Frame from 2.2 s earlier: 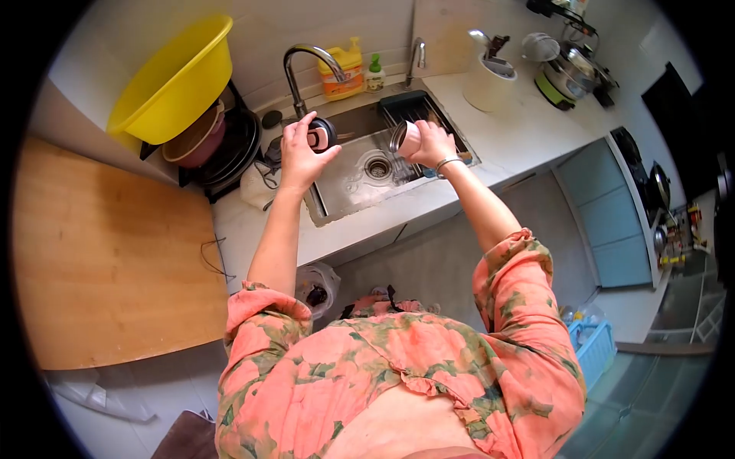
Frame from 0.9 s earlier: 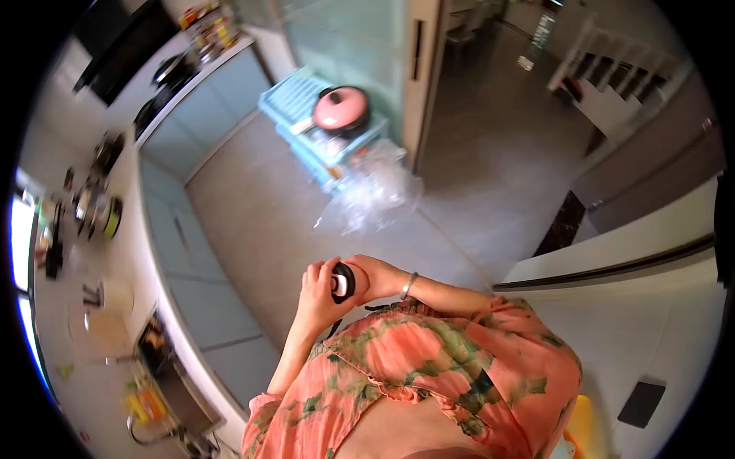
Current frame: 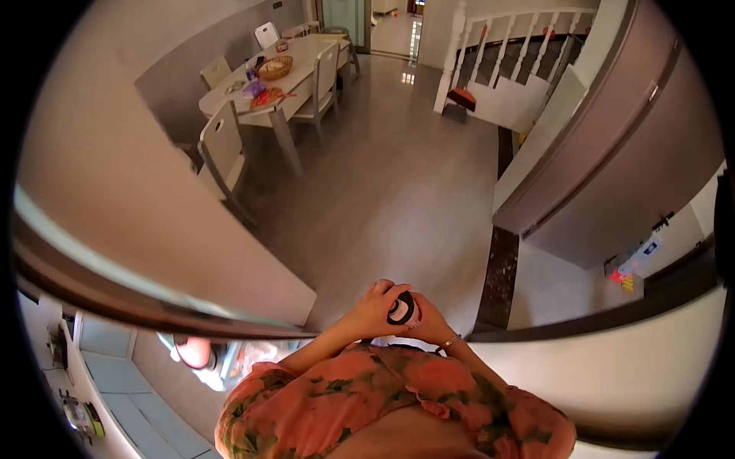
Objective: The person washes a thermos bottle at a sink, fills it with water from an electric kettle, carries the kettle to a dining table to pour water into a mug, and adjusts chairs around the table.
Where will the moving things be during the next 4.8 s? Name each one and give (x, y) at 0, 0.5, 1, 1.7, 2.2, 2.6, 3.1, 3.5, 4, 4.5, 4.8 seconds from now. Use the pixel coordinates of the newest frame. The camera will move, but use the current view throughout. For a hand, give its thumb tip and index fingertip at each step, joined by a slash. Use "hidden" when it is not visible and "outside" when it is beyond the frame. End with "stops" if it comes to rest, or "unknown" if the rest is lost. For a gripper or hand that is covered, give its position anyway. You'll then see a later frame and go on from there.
pink steel thermos cup: (415, 313) (454, 169) (425, 95) (421, 43) (391, 28) (397, 13) (395, 3) (388, 3) outside outside outside
black and pink thermos lid with straw: (401, 309) (445, 158) (417, 81) (416, 37) (388, 21) (393, 9) (392, 3) outside outside outside outside
left hand: (409, 327)/(408, 288) (451, 170)/(450, 144) (426, 89)/(414, 72) (419, 40)/(417, 33) (391, 24)/(387, 19) (393, 10)/(393, 7) (392, 4)/(391, 2) (387, 0)/outside outside outside outside
right hand: (394, 331)/(402, 295) (442, 177)/(444, 156) (419, 100)/(416, 89) (415, 44)/(418, 39) (390, 30)/(386, 26) (392, 15)/(393, 12) (391, 3)/(390, 2) (387, 3)/(386, 1) outside outside outside

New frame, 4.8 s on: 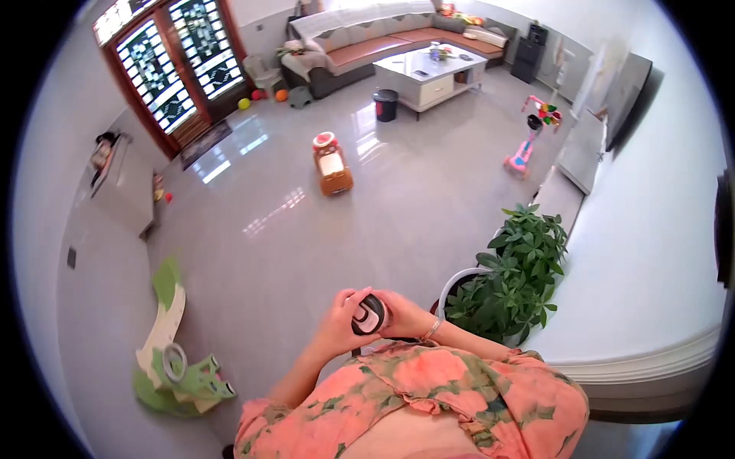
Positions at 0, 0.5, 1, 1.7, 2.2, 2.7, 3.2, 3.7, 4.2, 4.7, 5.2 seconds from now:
pink steel thermos cup: (386, 314) (414, 171) (405, 95) (454, 57) (462, 43) (497, 42) (507, 38) (513, 34) (519, 32) stops
black and pink thermos lid with straw: (367, 314) (404, 157) (397, 87) (449, 50) (458, 36) (494, 37) (505, 33) (511, 28) (517, 27) (516, 23) (515, 18)
left hand: (380, 335)/(370, 288) (405, 173)/(409, 144) (398, 96)/(399, 80) (448, 53)/(455, 47) (458, 39)/(460, 34) (492, 38)/(499, 36) (505, 35)/(507, 32) (511, 30)/(513, 27) (517, 29)/(518, 27) (516, 24)/(517, 21) (516, 20)/(515, 17)
right hand: (376, 332)/(368, 295) (402, 181)/(405, 157) (398, 100)/(400, 88) (446, 58)/(451, 54) (457, 44)/(459, 40) (492, 41)/(496, 41) (505, 38)/(506, 36) (510, 33)/(512, 32) (516, 32)/(517, 30) stops

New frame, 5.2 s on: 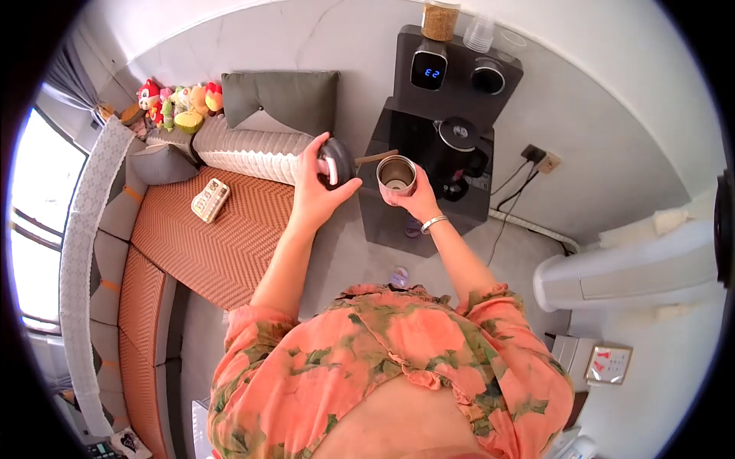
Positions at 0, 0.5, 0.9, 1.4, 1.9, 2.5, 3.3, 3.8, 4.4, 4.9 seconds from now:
pink steel thermos cup: (396, 178) (394, 143) stops
black and pink thermos lid with straw: (333, 164) (329, 160) (324, 143) (314, 134) (308, 138) (295, 148) (284, 153) stops
black electric kettle: (455, 145) (455, 145) (455, 145) (454, 146) (446, 129) (425, 114) (421, 107) (413, 106) stops
left hand: (354, 186)/(331, 138) (337, 160)/(323, 146) (331, 145)/(322, 131) (319, 135)/(311, 122) (312, 138)/(304, 126) (299, 148)/(291, 136) (289, 153)/(282, 142) stops
right hand: (388, 199)/(404, 163) (385, 157)/(404, 131) (402, 159)/(412, 144) (475, 162)/(482, 151) (480, 136)/(484, 126) (459, 114)/(461, 103) (459, 102)/(459, 92) (454, 104)/(453, 93) stops

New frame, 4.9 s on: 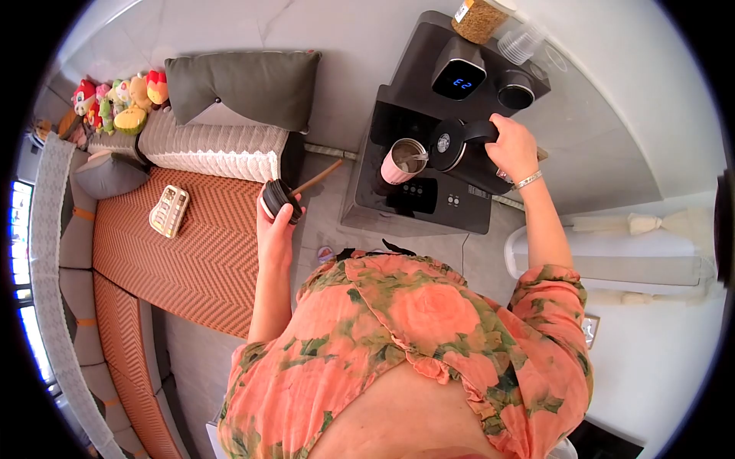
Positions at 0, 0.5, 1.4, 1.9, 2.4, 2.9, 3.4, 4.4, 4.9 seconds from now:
black and pink thermos lid with straw: (281, 202) (287, 200) (321, 184) (376, 150) (431, 153) (428, 156) (404, 159) stops
black electric kettle: (463, 153) (466, 153) (504, 168) stops
left hand: (289, 206)/(275, 183) (295, 204)/(278, 181) (325, 188)/(307, 165) (381, 170)/(360, 127) (416, 169)/(430, 133) (402, 182)/(394, 126) (410, 182)/(396, 150) stops
right hand: (495, 142)/(496, 129) (498, 143)/(500, 132) (518, 184)/(525, 173) (505, 185)/(511, 181) (501, 227)/(516, 218) (424, 177)/(429, 138) (412, 178)/(395, 144) (422, 174)/(394, 133) (414, 176)/(398, 140)

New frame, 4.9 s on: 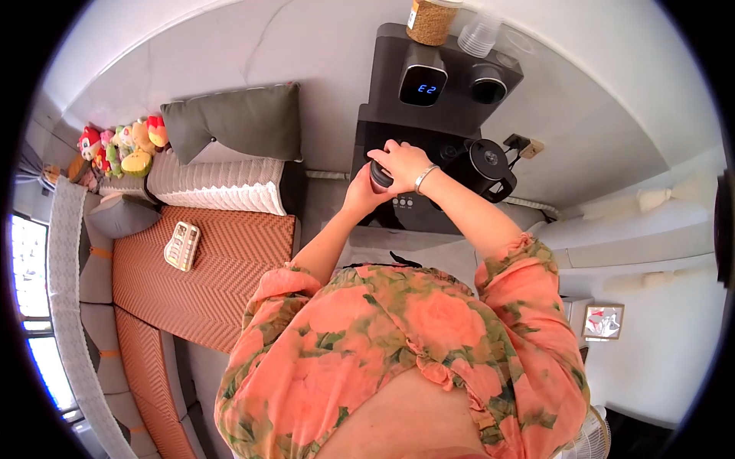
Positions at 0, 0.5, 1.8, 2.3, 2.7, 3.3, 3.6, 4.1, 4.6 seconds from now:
pink steel thermos cup: (378, 184) (376, 166) (372, 162) (372, 162) hidden hidden hidden hidden hidden
black and pink thermos lid with straw: (382, 171) (378, 146) (375, 148) (375, 148) hidden hidden hidden hidden hidden
black electric kettle: (482, 166) (482, 166) (459, 173) (292, 417) outside outside outside outside outside
left hand: (394, 194)/(379, 166) (386, 170)/(368, 150) (361, 315)/(350, 307) (367, 440)/(355, 440) outside (453, 457)/(453, 455) outside outside outside
right hand: (393, 188)/(373, 155) (450, 186)/(460, 158) (488, 200)/(486, 188) (323, 424)/(310, 422) outside outside outside outside outside

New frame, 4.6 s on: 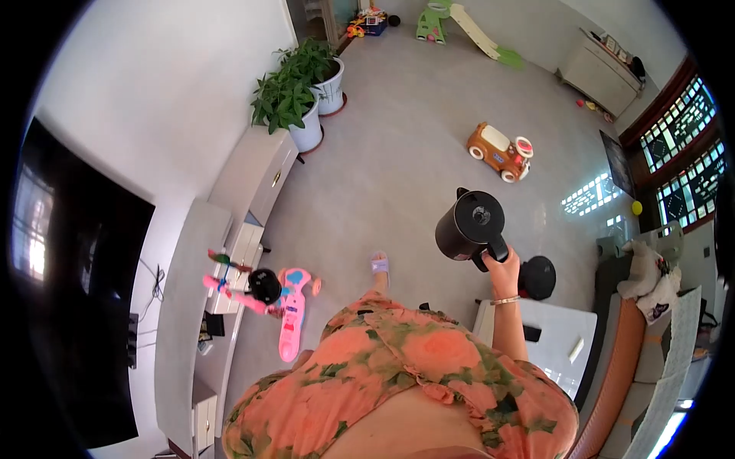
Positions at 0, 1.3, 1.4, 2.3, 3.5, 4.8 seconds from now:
black electric kettle: (470, 225) (411, 9) (404, 2) outside (223, 12) (156, 50)
left hand: (319, 331)/(316, 337) (355, 94)/(352, 98) (356, 56)/(355, 60) (337, 47)/(337, 49) (246, 46)/(248, 47) (161, 85)/(161, 86)
right hand: (486, 253)/(490, 249) (419, 11)/(421, 12) (414, 4)/(416, 4) outside (230, 9)/(229, 9) (159, 47)/(159, 47)

